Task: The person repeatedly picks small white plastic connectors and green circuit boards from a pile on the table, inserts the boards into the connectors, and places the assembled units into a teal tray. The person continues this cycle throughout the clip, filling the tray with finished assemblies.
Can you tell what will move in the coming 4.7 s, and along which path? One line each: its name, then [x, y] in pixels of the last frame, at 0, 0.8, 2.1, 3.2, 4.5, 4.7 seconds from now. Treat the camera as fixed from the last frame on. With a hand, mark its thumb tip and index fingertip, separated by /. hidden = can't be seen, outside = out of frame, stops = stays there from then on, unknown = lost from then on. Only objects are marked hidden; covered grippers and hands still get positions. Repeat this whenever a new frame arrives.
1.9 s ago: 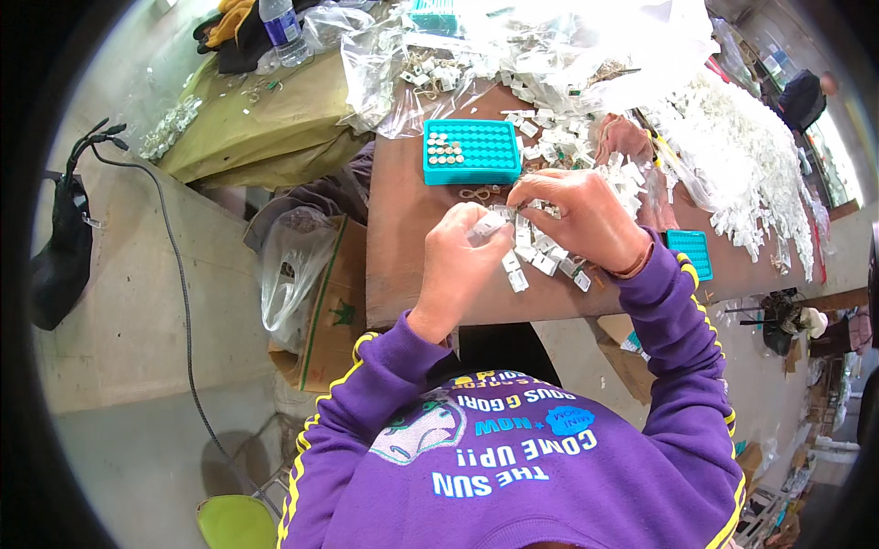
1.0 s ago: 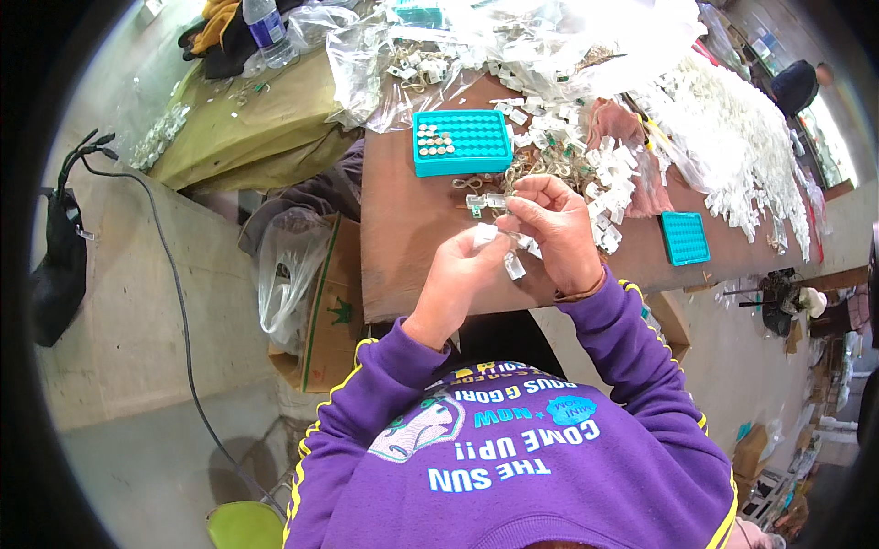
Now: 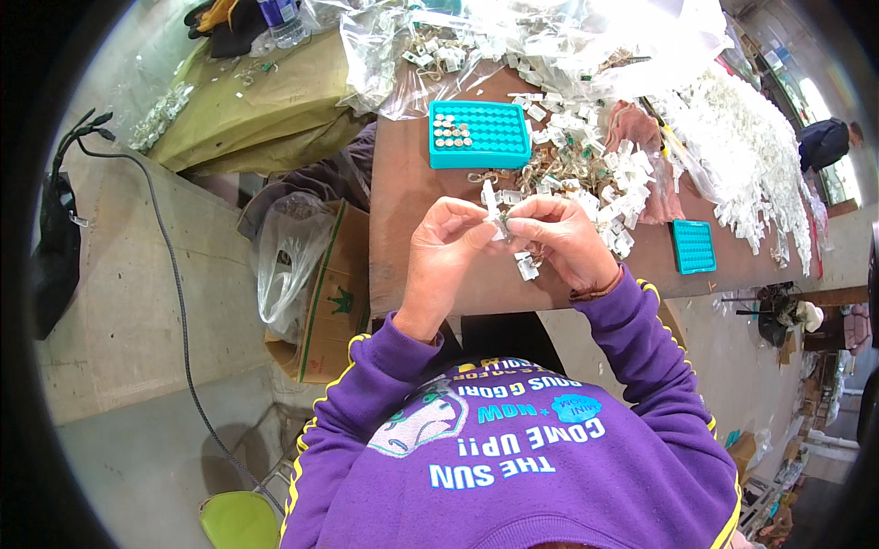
white hinged plastic casing: [492, 210] [495, 213] [429, 154] [438, 151] [455, 157] [456, 159]
green circuit board with coiled light wire: [505, 220] [517, 246] [452, 196] [459, 198] [457, 209] [456, 210]
left hand: [491, 226]/[483, 218] [492, 229]/[487, 220] [419, 161]/[425, 157] [428, 159]/[436, 154] [442, 162]/[449, 158] [441, 161]/[448, 159]
right hand: [516, 223]/[507, 220] [513, 222]/[504, 237] [497, 155]/[497, 146] [477, 138]/[472, 133] [462, 154]/[457, 148] [461, 153]/[454, 147]

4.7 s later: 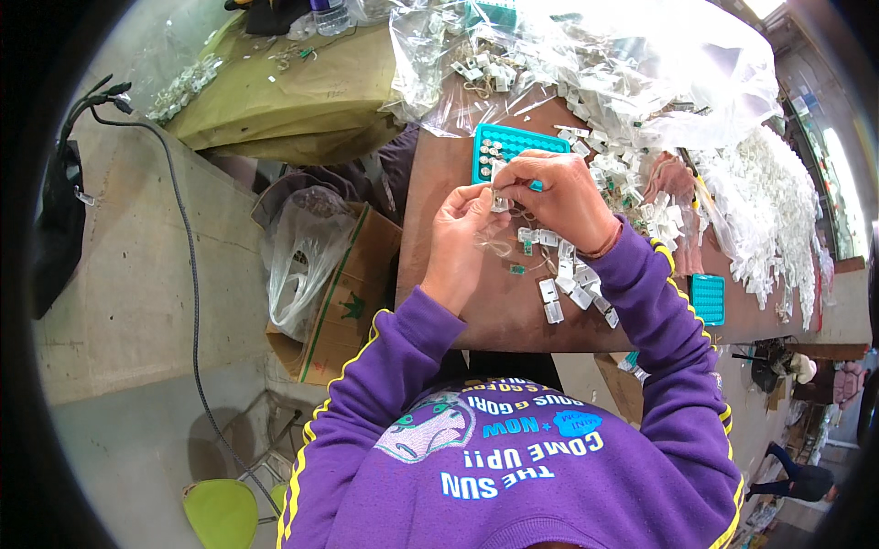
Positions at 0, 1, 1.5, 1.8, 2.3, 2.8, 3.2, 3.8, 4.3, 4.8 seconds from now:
white hinged plastic casing: [499, 189] [483, 181] [495, 186] [486, 183] [504, 194] [527, 246] [533, 244] [484, 197] [456, 185] [467, 190]
green circuit board with coiled light wire: [492, 243] [487, 235] [489, 243] [486, 243] [496, 255] [517, 296] [524, 283] [497, 241] [489, 223] [489, 231]
left hand: [484, 190]/[490, 188] [470, 188]/[478, 185] [481, 192]/[485, 188] [473, 190]/[480, 187] [488, 198]/[495, 191] [504, 233]/[531, 227] [519, 233]/[545, 232] [464, 196]/[474, 183] [437, 192]/[446, 174] [446, 189]/[455, 176]
right hand: [508, 188]/[502, 181] [501, 145]/[499, 139] [505, 189]/[503, 183] [499, 197]/[497, 188] [519, 207]/[517, 181] [532, 261]/[535, 234] [539, 264]/[541, 242] [633, 152]/[632, 143] [597, 206]/[594, 199] [553, 225]/[551, 223]

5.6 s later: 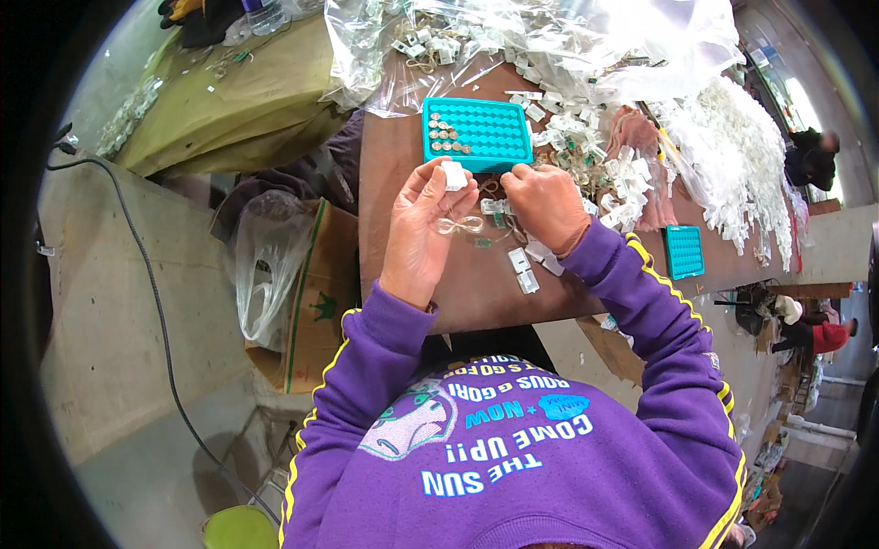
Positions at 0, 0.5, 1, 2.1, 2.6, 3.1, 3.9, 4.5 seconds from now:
white hinged plastic casing: [453, 176] [460, 178] [474, 188] [485, 202] [487, 136] hidden hidden hidden
green circuit board with coiled light wire: [460, 225] [462, 228] [473, 237] [474, 245] hidden hidden hidden hidden
green circuit board with coiled light wire: hidden hidden hidden hidden hidden hidden [621, 116] [510, 210]
left hand: [432, 172]/[445, 162] [437, 173]/[452, 167] [450, 178]/[468, 174] [470, 190]/[485, 186] [493, 143]/[492, 116] [502, 88]/[502, 88] [466, 195]/[471, 192] [482, 202]/[486, 185]
right hand: [515, 193]/[514, 191] [519, 177]/[515, 171] [503, 183]/[499, 182] [503, 195]/[505, 189] [553, 174]/[552, 157] [613, 187]/[614, 176] [629, 118]/[623, 114] [532, 195]/[519, 196]

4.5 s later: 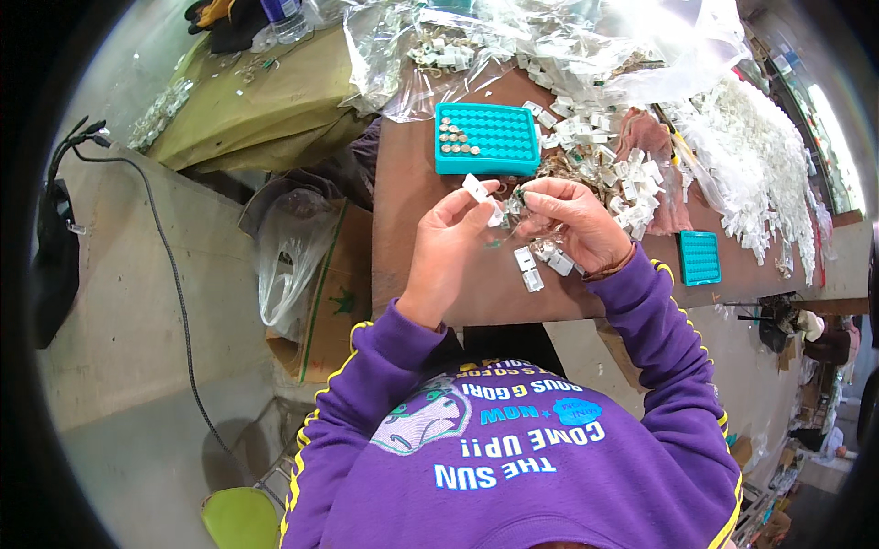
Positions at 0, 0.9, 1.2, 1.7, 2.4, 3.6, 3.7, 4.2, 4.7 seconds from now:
white hinged plastic casing: [482, 199] [502, 208] [504, 207] [483, 193] [474, 189] [444, 175] stops
green circuit board with coiled light wire: [514, 209] [504, 222] [502, 223] [494, 215] [494, 235] [462, 231] [461, 234] [467, 227] [468, 227]
left hand: [486, 201]/[493, 186] [497, 225]/[490, 213] [497, 224]/[492, 218] [488, 214]/[475, 203] [476, 205]/[468, 200] [430, 180]/[441, 180] stops
right hand: [535, 194]/[523, 196] [509, 225]/[510, 226] [505, 230]/[511, 219] [502, 210]/[499, 211] [497, 222]/[497, 225] [484, 147]/[491, 140] [476, 148]/[483, 142] [478, 157]/[483, 150] [485, 147]/[489, 138]

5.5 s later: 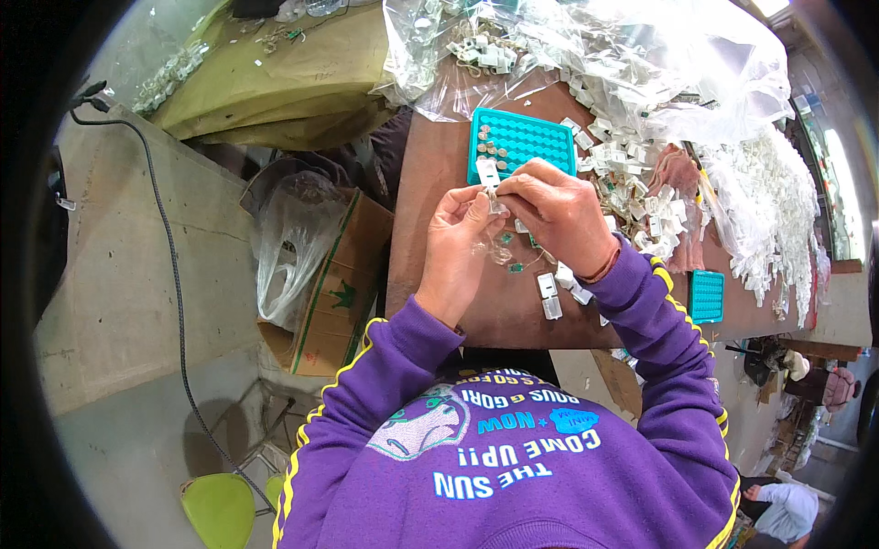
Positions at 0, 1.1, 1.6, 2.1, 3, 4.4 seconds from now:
white hinged plastic casing: [490, 184] [489, 185] [492, 186] [490, 187] [513, 202] [464, 195]
green circuit board with coiled light wire: [493, 248] [493, 249] [493, 251] [491, 251] [512, 258] [480, 236]
left hand: [479, 195]/[486, 190] [474, 192]/[483, 187] [477, 194]/[484, 189] [476, 195]/[483, 189] [493, 189]/[520, 183] [443, 196]/[451, 181]
right hand: [511, 203]/[506, 192] [523, 174]/[517, 151] [512, 181]/[517, 176] [513, 214]/[505, 195] [522, 220]/[517, 190] [530, 237]/[530, 217]

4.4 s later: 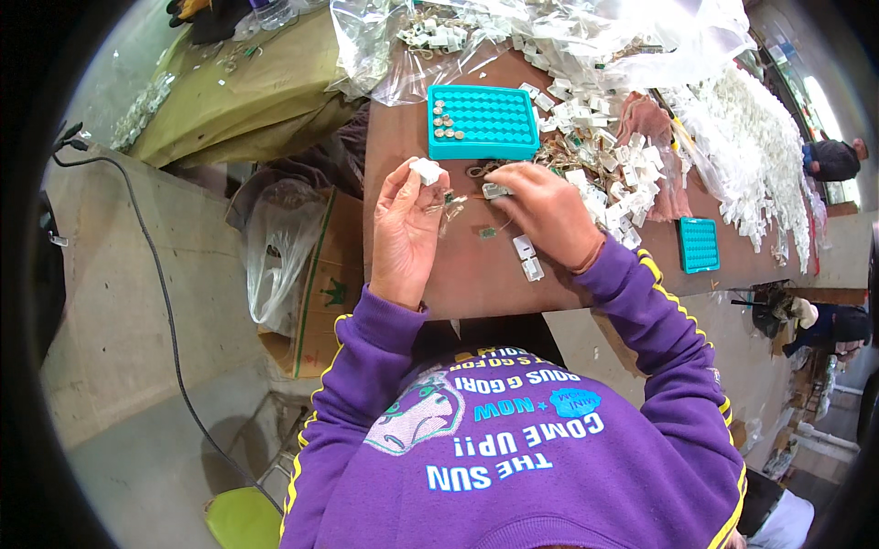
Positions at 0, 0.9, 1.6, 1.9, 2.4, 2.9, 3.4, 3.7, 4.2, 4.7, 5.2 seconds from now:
white hinged plastic casing: [426, 170] [468, 178] [467, 179] [476, 183] [486, 191] [485, 193] [486, 194] [486, 197] [471, 179] [476, 184] [457, 175]
green circuit board with coiled light wire: [448, 207] [475, 216] [474, 219] [480, 227] [483, 234] [484, 235] [480, 237] [479, 239] [490, 217] [501, 196] [489, 200]
white hinged plastic casing: [497, 189] [561, 198] hidden hidden hidden hidden hidden hidden hidden hidden hidden
left hand: [405, 173]/[412, 158] [447, 182]/[456, 163] [448, 178]/[458, 169] [457, 183]/[469, 173] [470, 186]/[483, 175] [469, 186]/[484, 175] [472, 188]/[486, 180] [474, 189]/[488, 182] [454, 173]/[462, 167] [482, 182]/[467, 180] [456, 177]/[444, 169]
right hand: [499, 202]/[496, 182] [577, 200]/[571, 185] [541, 183]/[534, 178] [539, 179]/[527, 169] [509, 178]/[506, 174] [497, 192]/[502, 187] [505, 192]/[506, 187] [498, 196]/[502, 189] [482, 237]/[475, 218] [530, 201]/[508, 189] [534, 219]/[529, 205]

